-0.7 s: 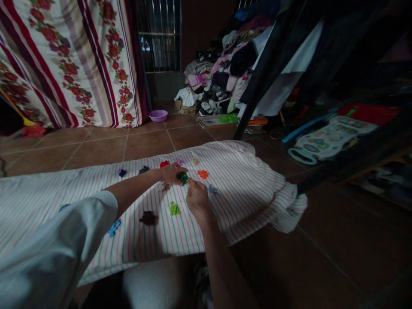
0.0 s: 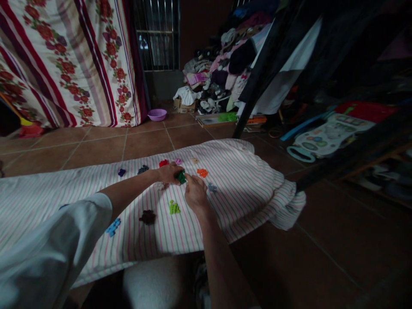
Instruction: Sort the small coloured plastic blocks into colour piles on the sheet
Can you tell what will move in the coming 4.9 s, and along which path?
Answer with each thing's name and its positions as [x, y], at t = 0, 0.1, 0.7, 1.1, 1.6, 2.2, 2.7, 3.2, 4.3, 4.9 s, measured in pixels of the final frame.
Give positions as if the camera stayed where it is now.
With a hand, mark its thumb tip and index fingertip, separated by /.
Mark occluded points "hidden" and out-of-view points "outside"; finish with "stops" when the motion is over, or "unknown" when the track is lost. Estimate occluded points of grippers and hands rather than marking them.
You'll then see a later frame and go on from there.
left hand: [179, 185]/[184, 172] [179, 185]/[185, 171] [183, 185]/[186, 173] [181, 187]/[186, 172] [173, 188]/[183, 169] [169, 186]/[170, 177] [162, 193]/[164, 184] [163, 189]/[165, 185] [146, 181]/[150, 172] outside/[4, 256]
right hand: [190, 185]/[185, 174] [191, 184]/[186, 174] [217, 186]/[213, 181] [208, 187]/[203, 183] [208, 187]/[204, 185] [198, 184]/[196, 178] [188, 198]/[184, 191] [187, 198]/[184, 193] [198, 186]/[194, 181] [55, 263]/[67, 246]

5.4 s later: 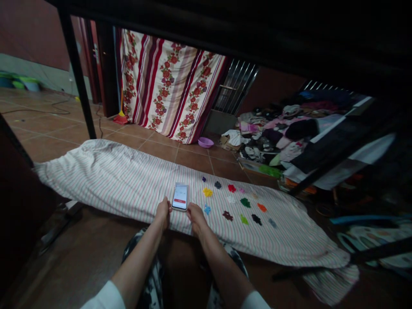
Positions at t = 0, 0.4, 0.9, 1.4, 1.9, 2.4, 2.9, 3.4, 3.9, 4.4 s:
smartphone: [180, 197] [183, 190] [182, 193] [177, 191] stops
left hand: [166, 197]/[169, 201] [171, 190]/[178, 192] [173, 188]/[184, 188] [170, 186]/[179, 186] [171, 181]/[176, 182] [175, 181]/[177, 182] stops

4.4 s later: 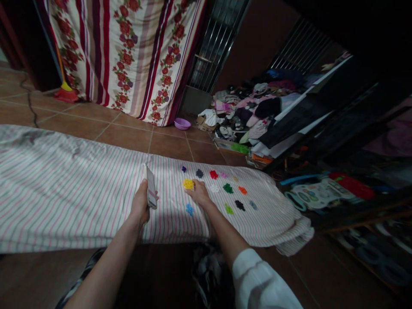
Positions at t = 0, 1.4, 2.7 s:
right hand: [186, 191]/[190, 182] [187, 173]/[183, 166] [203, 178]/[203, 173]

